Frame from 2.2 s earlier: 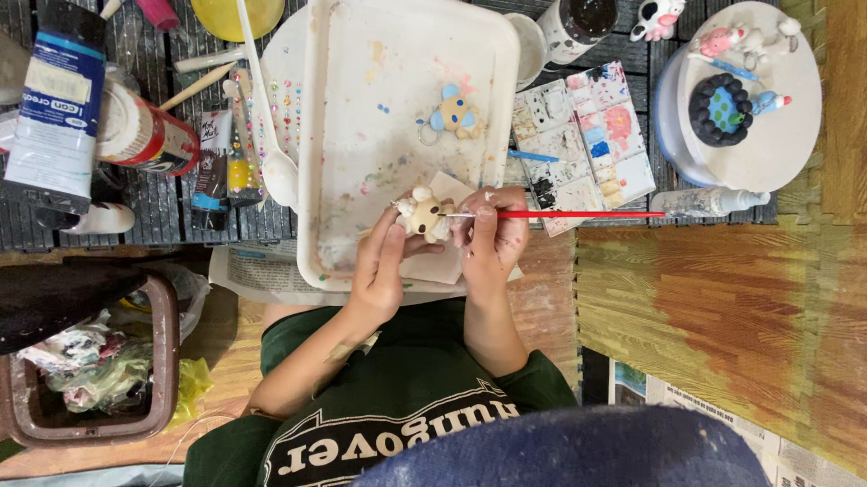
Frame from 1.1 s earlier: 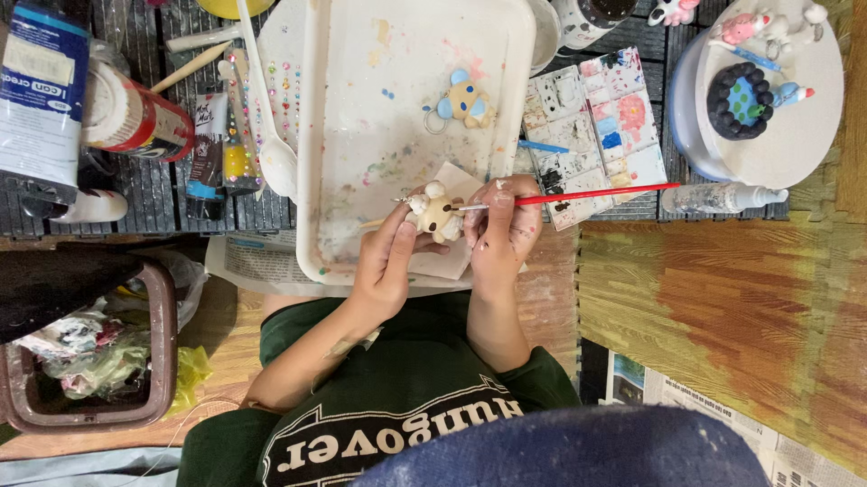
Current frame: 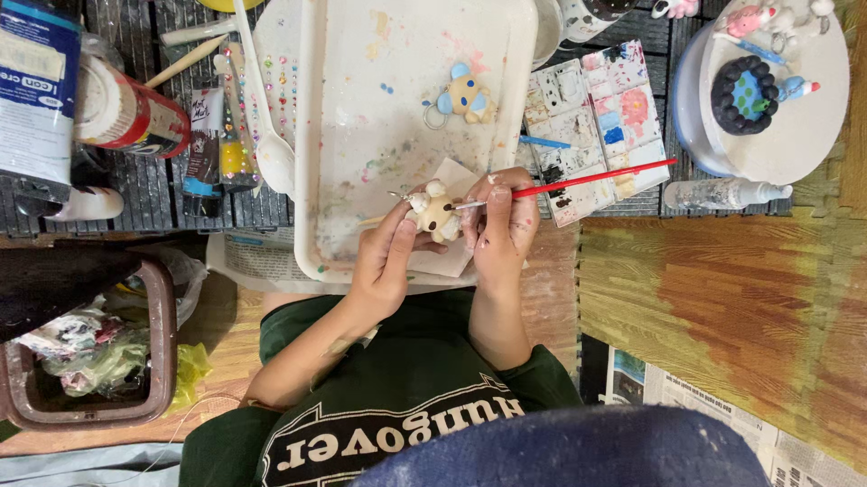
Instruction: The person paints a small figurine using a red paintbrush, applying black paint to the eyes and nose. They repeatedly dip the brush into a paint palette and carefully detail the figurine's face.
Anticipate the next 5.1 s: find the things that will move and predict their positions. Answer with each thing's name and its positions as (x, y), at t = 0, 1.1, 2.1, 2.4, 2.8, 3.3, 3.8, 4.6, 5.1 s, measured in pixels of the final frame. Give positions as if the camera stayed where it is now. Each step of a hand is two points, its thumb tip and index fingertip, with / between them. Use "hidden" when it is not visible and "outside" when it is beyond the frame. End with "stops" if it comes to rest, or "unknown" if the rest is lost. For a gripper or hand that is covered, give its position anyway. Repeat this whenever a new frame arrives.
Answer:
red paintbrush: (566, 184) (564, 183) (552, 218) (560, 221) stops
left hand: (410, 221)/(430, 188) (409, 221)/(432, 189) (400, 216)/(412, 180) (401, 218)/(413, 181) (404, 219)/(422, 181) stops
right hand: (504, 189)/(491, 188) (509, 185)/(495, 184) (502, 200)/(502, 198) (489, 207)/(497, 204) (484, 205)/(490, 203) (477, 204)/(488, 202) stops

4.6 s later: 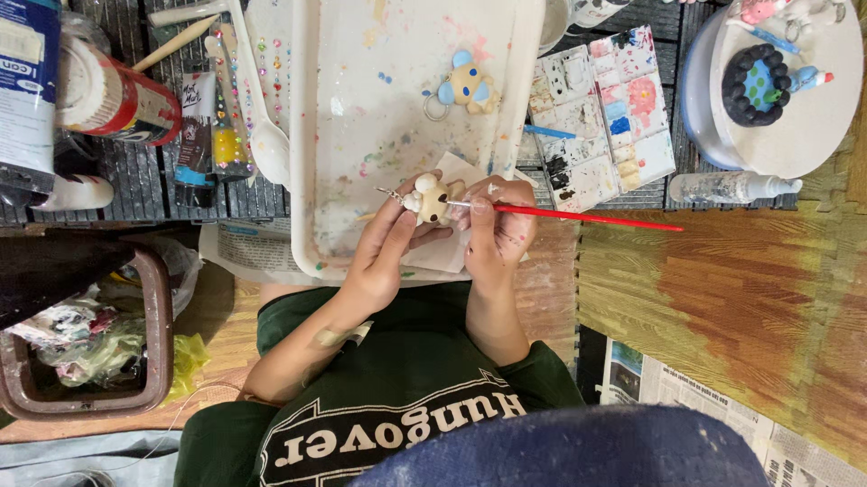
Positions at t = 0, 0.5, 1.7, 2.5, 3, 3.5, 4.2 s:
cream figurine with white ears: (432, 199) (431, 198) (432, 197) (433, 199) (434, 200) (436, 202) (392, 220)
red paintbrush: (566, 215) (567, 213) (568, 205) (568, 203) (569, 204) (570, 205) (508, 247)
large paint-stained white tray: (409, 126) (409, 126) (409, 126) (409, 126) (409, 126) (409, 126) (380, 143)
left hand: (408, 215)/(426, 176) (406, 215)/(424, 174) (407, 212)/(426, 172) (409, 213)/(427, 174) (411, 215)/(427, 174) (411, 216)/(430, 176) (350, 183)/(406, 171)

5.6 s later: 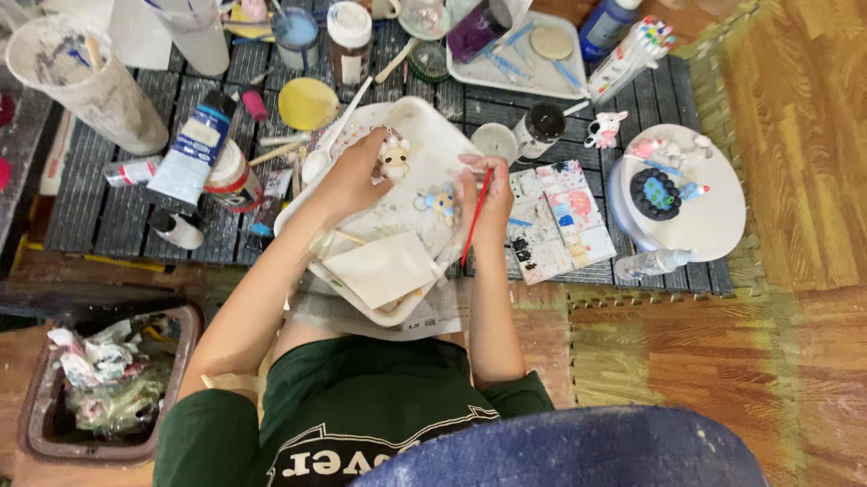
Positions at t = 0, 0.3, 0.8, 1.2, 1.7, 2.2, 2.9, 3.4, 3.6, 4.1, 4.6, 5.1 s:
cream figurine with white ears: (394, 158) (397, 150) (405, 148) (409, 150) stops
red paintbrush: (478, 210) (480, 178) (468, 220) (460, 232) (466, 194) (468, 196) (466, 198) (465, 195) (464, 194) (440, 199) (440, 191) (464, 182)
cream figurine with blue ears: (439, 204) (439, 204) (439, 204) (438, 209) (448, 161) (447, 161) stops
large paint-stained white tray: (393, 210) (390, 207) (385, 194) stops
left hand: (391, 182)/(392, 137) (393, 172)/(398, 129) (403, 172)/(404, 125) (405, 175)/(412, 133) (412, 179)/(419, 135) (412, 184)/(419, 139) (411, 189)/(412, 139) (412, 184)/(416, 118) (412, 184)/(414, 128) stops
right hand: (466, 172)/(476, 168) (473, 151)/(480, 148) (460, 193)/(464, 188) (439, 233)/(451, 193) (442, 183)/(470, 162) (441, 180)/(467, 160) (438, 183)/(465, 153) (437, 183)/(463, 157) (437, 179)/(468, 161) (417, 161)/(441, 162) (418, 158)/(444, 161) (424, 161)/(450, 162)

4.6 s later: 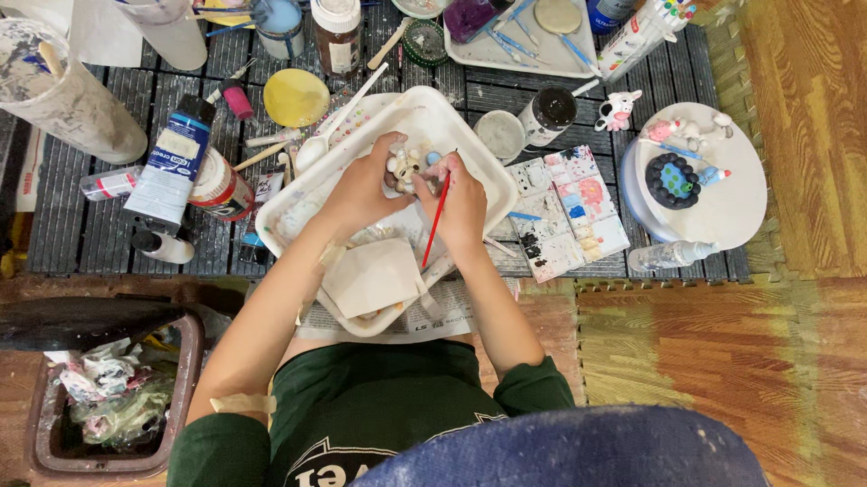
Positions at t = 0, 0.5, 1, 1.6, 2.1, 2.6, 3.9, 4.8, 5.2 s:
cream figurine with white ears: (404, 169) (407, 172) (412, 179) (411, 207) (390, 248) (390, 261) stops
red paintbrush: (439, 210) (464, 197) (463, 141) (521, 259) (490, 248) (492, 256) (485, 246) stops
cream figurine with blue ears: (438, 166) (439, 170) (433, 184) stops
left hand: (411, 202)/(404, 138) (412, 206)/(402, 141) (414, 208)/(400, 153) (417, 236)/(401, 183) (386, 269)/(375, 227) (385, 278)/(382, 237) stops
right hand: (414, 175)/(441, 178) (420, 177)/(448, 177) (415, 133)/(438, 134) (517, 205)/(502, 204) (442, 246)/(447, 247) (435, 258)/(439, 255) (426, 256)/(425, 257) stops

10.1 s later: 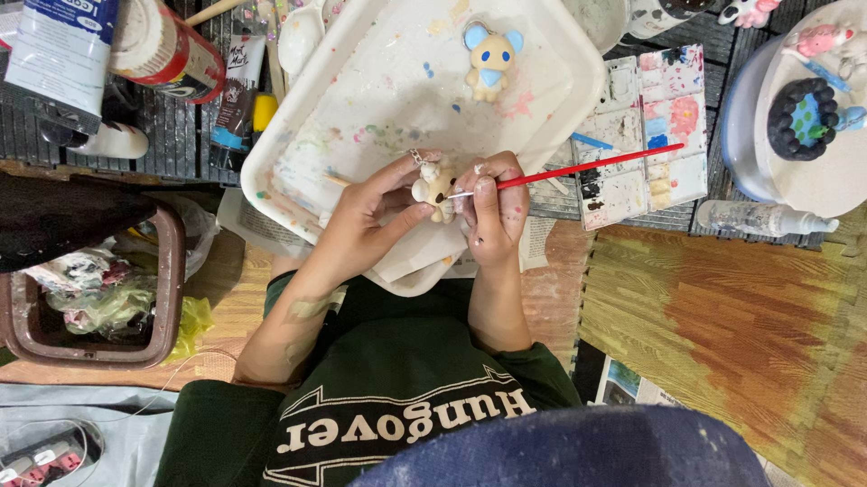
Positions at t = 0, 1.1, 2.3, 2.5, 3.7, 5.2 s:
cream figurine with white ears: (435, 188) (423, 172) (427, 157) (428, 158) (436, 142) (425, 153)
red paintbrush: (566, 170) (558, 204) (689, 216) (689, 215) (680, 204) (549, 196)
left hand: (429, 211)/(433, 156) (396, 179)/(408, 144) (399, 169)/(408, 140) (399, 171)/(407, 141) (407, 152)/(411, 119) (392, 163)/(406, 122)
right hand: (487, 178)/(478, 180) (509, 166)/(514, 162) (650, 200)/(650, 205) (645, 200)/(644, 208) (648, 193)/(651, 196) (509, 166)/(510, 164)

